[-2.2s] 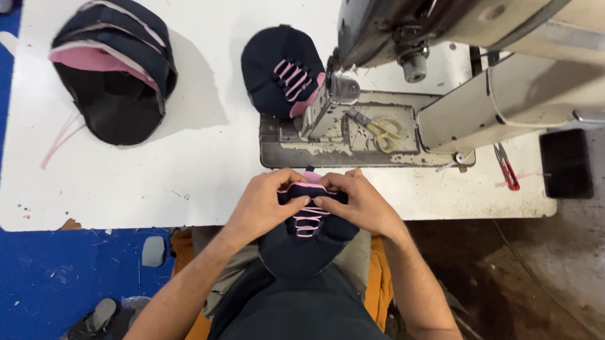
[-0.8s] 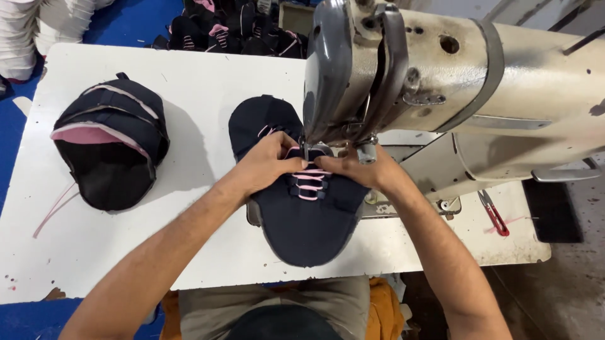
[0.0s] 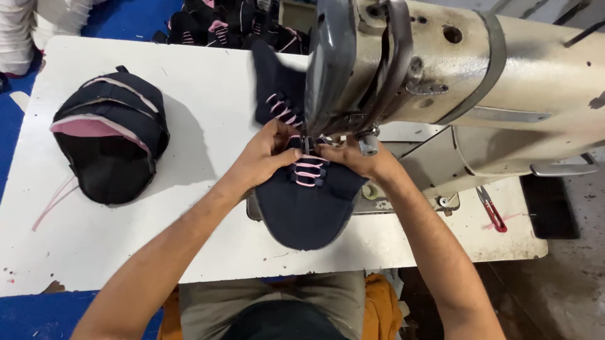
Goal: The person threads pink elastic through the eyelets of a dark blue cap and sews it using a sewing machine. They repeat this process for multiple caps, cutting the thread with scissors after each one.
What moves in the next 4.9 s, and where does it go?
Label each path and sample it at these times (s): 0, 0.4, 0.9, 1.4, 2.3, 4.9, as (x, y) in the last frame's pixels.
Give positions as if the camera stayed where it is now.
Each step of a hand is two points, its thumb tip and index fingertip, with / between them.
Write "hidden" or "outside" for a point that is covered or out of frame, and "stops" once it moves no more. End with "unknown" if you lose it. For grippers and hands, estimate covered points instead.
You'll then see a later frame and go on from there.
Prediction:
dark blue cap with pink laces: (279, 90) (279, 90) (279, 90) (289, 128) (280, 65) hidden
dark blue cap with pink laces: (305, 191) (304, 190) (305, 189) (264, 134) stops
dark blue cap with pink laces: (106, 156) (106, 156) (106, 156) (106, 156) (106, 156) (264, 242)
yellow-handled scissors: (370, 190) (370, 190) (370, 190) (370, 190) (352, 208) (338, 185)
left hand: (298, 152)/(295, 134) (296, 152)/(293, 135) (295, 151)/(291, 133) (278, 129)/(279, 96) (278, 91)/(253, 56) (219, 239)/(226, 227)
right hand: (320, 148)/(316, 130) (482, 154)/(508, 140) (499, 150)/(540, 149) (400, 191)/(401, 173) (340, 200)/(341, 197) (508, 207)/(524, 196)

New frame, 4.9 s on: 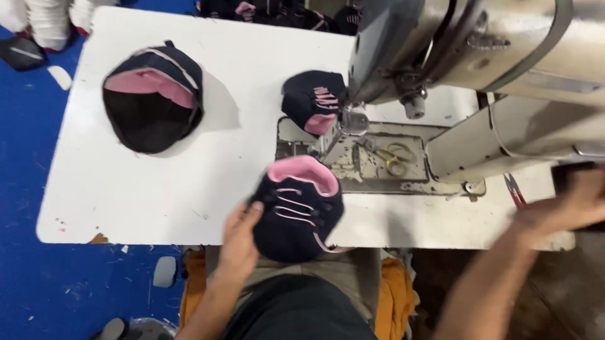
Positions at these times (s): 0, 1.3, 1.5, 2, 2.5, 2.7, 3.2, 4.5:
dark blue cap with pink laces: (296, 210) (322, 220) (323, 218) (320, 218) (308, 201) (297, 219) (309, 191) (301, 184)
left hand: (253, 203)/(259, 193) (317, 220)/(318, 212) (295, 209)/(295, 209) (319, 229)/(334, 218) (282, 180)/(284, 174) (229, 114)/(233, 116) (263, 192)/(269, 184) (355, 282)/(355, 276)
right hand: (552, 185)/(570, 175) (328, 215)/(313, 187) (329, 209)/(318, 188) (320, 216)/(311, 189) (312, 195)/(320, 171) (307, 225)/(312, 182) (316, 206)/(333, 179) (307, 192)/(327, 163)

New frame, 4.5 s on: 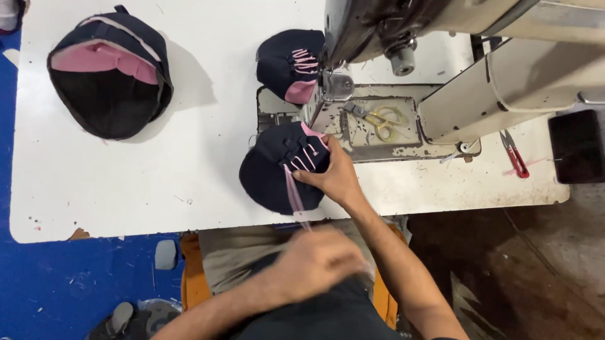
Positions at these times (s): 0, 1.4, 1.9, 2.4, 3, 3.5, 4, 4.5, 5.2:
left hand: (351, 265)/(350, 259) (329, 208)/(325, 200) (253, 129)/(259, 120) (271, 164)/(267, 163) (273, 166)/(268, 162) (282, 163)/(280, 153) (332, 233)/(332, 228) (307, 195)/(305, 191) (322, 199)/(327, 194)
right hand: (296, 173)/(315, 140) (306, 158)/(310, 144) (297, 188)/(311, 155) (297, 187)/(313, 158) (296, 189)/(312, 159) (296, 194)/(310, 160) (306, 175)/(315, 147) (320, 200)/(317, 144) (320, 178)/(312, 151)

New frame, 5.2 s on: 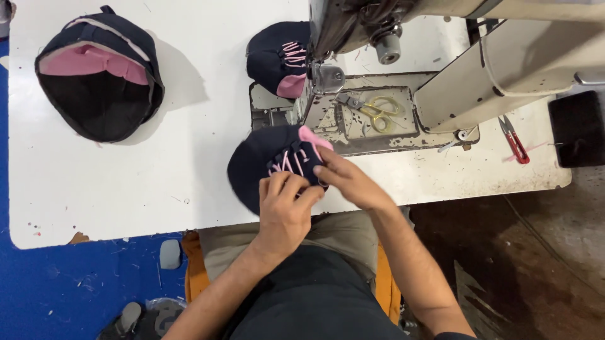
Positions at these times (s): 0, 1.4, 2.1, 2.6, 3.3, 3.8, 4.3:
dark blue cap with pink laces: (279, 170) (297, 216) (298, 218) (298, 217) (316, 160) (320, 137) (322, 130)
left hand: (319, 197)/(323, 191) (292, 193)/(292, 176) (294, 198)/(293, 179) (297, 198)/(291, 184) (313, 117)/(309, 108) (311, 87)/(308, 82) (311, 97)/(305, 66)
right hand: (317, 176)/(309, 148) (310, 199)/(301, 183) (306, 197)/(302, 189) (307, 197)/(306, 187) (330, 114)/(350, 95) (334, 84)/(332, 73) (336, 83)/(338, 69)

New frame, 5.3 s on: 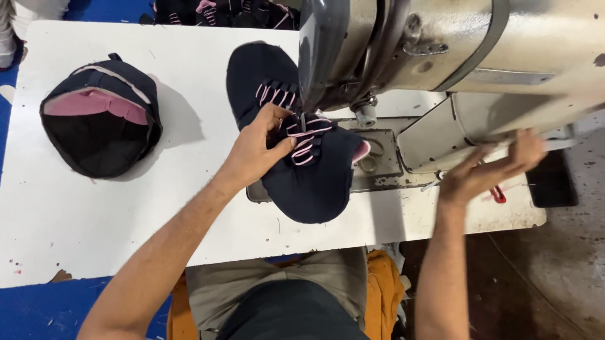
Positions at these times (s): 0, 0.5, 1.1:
dark blue cap with pink laces: (263, 83) (269, 102) (302, 86)
yellow-handled scissors: (370, 159) (370, 159) (365, 181)
left hand: (294, 143)/(288, 119) (269, 101)/(246, 61) (311, 34)/(298, 32)
right hand: (485, 140)/(522, 131) (374, 167)/(369, 152) (360, 179)/(344, 176)

